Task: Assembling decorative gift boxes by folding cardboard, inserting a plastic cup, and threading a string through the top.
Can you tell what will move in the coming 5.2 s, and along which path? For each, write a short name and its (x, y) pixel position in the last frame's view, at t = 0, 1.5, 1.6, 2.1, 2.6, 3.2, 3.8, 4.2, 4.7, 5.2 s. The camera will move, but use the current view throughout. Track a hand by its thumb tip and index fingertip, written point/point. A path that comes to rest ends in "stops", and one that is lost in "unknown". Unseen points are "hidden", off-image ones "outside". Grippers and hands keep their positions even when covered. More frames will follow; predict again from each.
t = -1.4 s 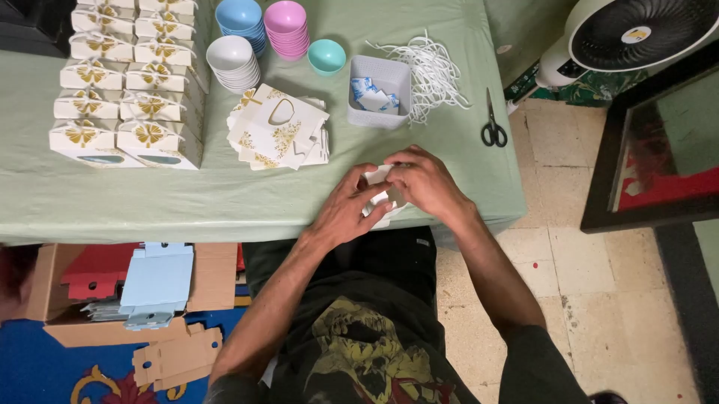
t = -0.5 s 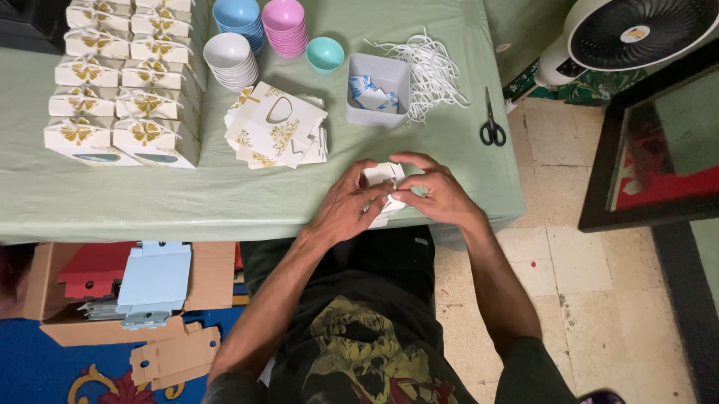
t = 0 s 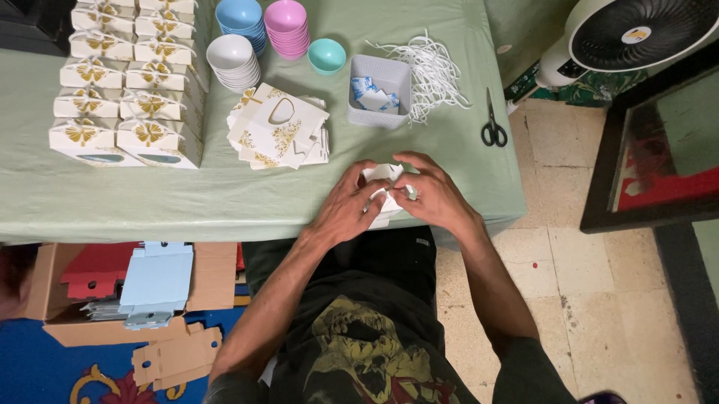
left hand: (381, 196)/(390, 186) (382, 200)/(388, 186) (382, 200)/(388, 186) (382, 200)/(387, 184) (384, 201)/(380, 170) (380, 200)/(379, 171) (378, 198)/(376, 171) (374, 199)/(383, 178) (392, 213)/(373, 163) (395, 218)/(369, 162)
right hand: (397, 193)/(400, 192) (391, 185)/(385, 164) (392, 185)/(387, 161) (389, 184)/(387, 165) (391, 183)/(380, 168) (390, 185)/(381, 170) (387, 192)/(388, 161) stops

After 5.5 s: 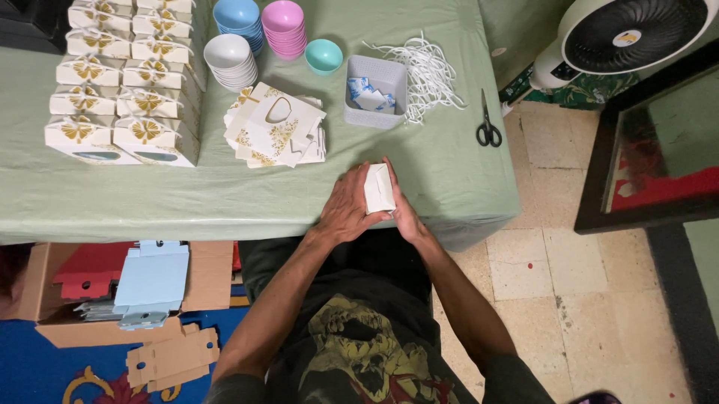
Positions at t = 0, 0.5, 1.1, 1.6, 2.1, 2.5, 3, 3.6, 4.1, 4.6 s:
white and gold gift box: (379, 189) (367, 179) (387, 185) (401, 170) (405, 173) (390, 169) (378, 168) (379, 170) (380, 166) (369, 170)
left hand: (393, 218)/(367, 162) (324, 156)/(353, 147) (355, 158)/(384, 175) (391, 187)/(376, 202) (402, 177)/(399, 161) (400, 197)/(389, 140) (395, 197)/(376, 136) (384, 178)/(375, 144) (382, 174)/(362, 138) (365, 184)/(347, 151)
right hand: (396, 183)/(386, 158) (385, 198)/(396, 165) (388, 191)/(411, 157) (387, 190)/(409, 173) (394, 185)/(404, 176) (389, 193)/(395, 172) (382, 175)/(381, 148) (370, 179)/(389, 139) (379, 180)/(396, 136) (363, 112)/(361, 94)

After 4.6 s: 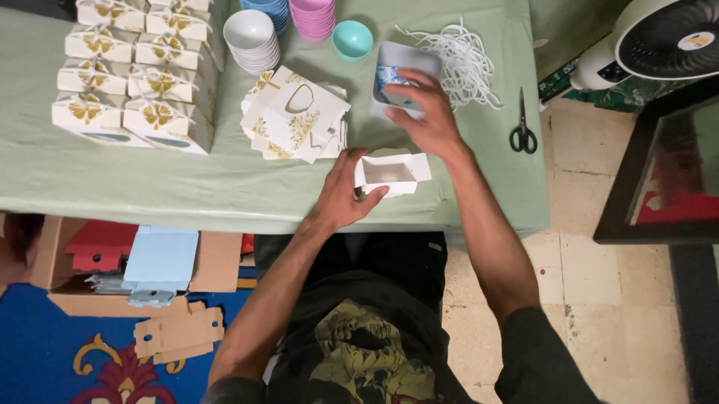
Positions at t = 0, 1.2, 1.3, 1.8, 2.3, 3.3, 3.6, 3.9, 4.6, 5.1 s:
teal plastic cup: (353, 40) (405, 126) (394, 159) (391, 169) (390, 175) stops
small blue and white packet: hidden hidden hidden hidden hidden hidden hidden (392, 91) (405, 76) (432, 128)
right hand: (388, 109)/(387, 89) (413, 157)/(403, 152) (405, 180)/(400, 173) (396, 191)/(393, 187) (404, 188)/(413, 166) (394, 98)/(388, 84) (391, 97)/(391, 98) (397, 98)/(393, 90) (413, 73)/(406, 66) (441, 127)/(435, 98)

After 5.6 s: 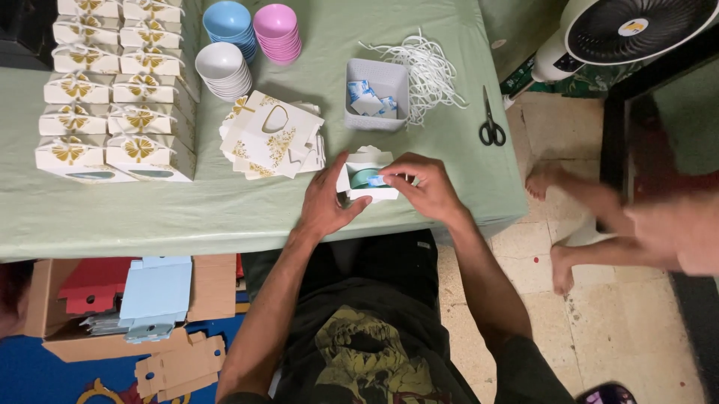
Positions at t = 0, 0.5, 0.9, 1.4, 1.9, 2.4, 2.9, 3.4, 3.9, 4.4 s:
white string: hidden hidden hidden hidden hidden (450, 113) (442, 168) (435, 163) (440, 170) (439, 180)
left hand: (372, 201)/(346, 152) (371, 205)/(346, 152) (371, 207)/(348, 154) (371, 205)/(348, 154) (370, 205)/(346, 155) (370, 205)/(346, 155) (370, 205)/(346, 155) (371, 213)/(318, 167) (406, 189)/(395, 174) (373, 182)/(370, 176)
right hand: (383, 178)/(378, 175) (384, 183)/(374, 183) (387, 183)/(377, 179) (389, 177)/(389, 167) (441, 125)/(449, 115) (455, 127)/(455, 121) (468, 214)/(464, 204) (438, 204)/(435, 191) (427, 194)/(427, 181) (391, 185)/(389, 178)

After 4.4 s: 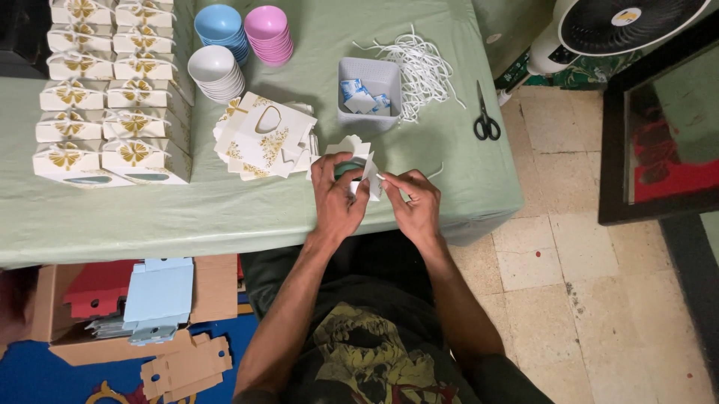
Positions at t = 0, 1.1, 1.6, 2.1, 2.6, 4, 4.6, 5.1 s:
white and gold gift box: (355, 168) (360, 171) (366, 173) (371, 171) (373, 176) (362, 179) stops
white string: (431, 175) (439, 175) (449, 180) (456, 185) (439, 180) (428, 185) stops
left hand: (366, 179)/(363, 174) (383, 190)/(377, 178) (389, 195)/(386, 181) (388, 182)/(384, 180) (372, 169)/(375, 168) (342, 165)/(349, 175) (341, 164)/(350, 172) (337, 183)/(351, 174)
right hand: (384, 182)/(381, 175) (394, 180)/(387, 181) (394, 186)/(392, 186) (406, 185)/(409, 168) (385, 166)/(380, 156) (365, 175)/(363, 177) (361, 172)/(357, 174) (358, 171)/(357, 173)

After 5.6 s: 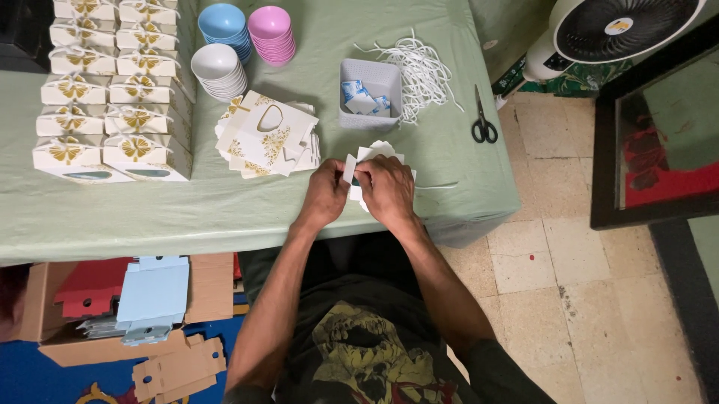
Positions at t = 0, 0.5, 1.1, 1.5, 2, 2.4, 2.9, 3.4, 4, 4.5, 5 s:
white string: (426, 187) (426, 187) (426, 186) (425, 186) (351, 177) (373, 185) (373, 185) (374, 178) stops
left hand: (344, 176)/(349, 174) (348, 173)/(355, 178) (344, 178)/(344, 181) (346, 176)/(350, 183) (322, 173)/(327, 175) (312, 175)/(316, 179) (338, 183)/(338, 164) (320, 177)/(325, 180) (326, 197)/(306, 179) (358, 192)/(362, 181) (360, 203)/(359, 182)
right hand: (360, 174)/(358, 176) (360, 175)/(358, 176) (362, 178)/(357, 178) (361, 177)/(358, 178) (361, 177)/(356, 172) (437, 173)/(434, 161) (405, 191)/(410, 160) (418, 188)/(417, 183) (440, 179)/(438, 170) (389, 196)/(384, 176) (388, 196)/(383, 178)

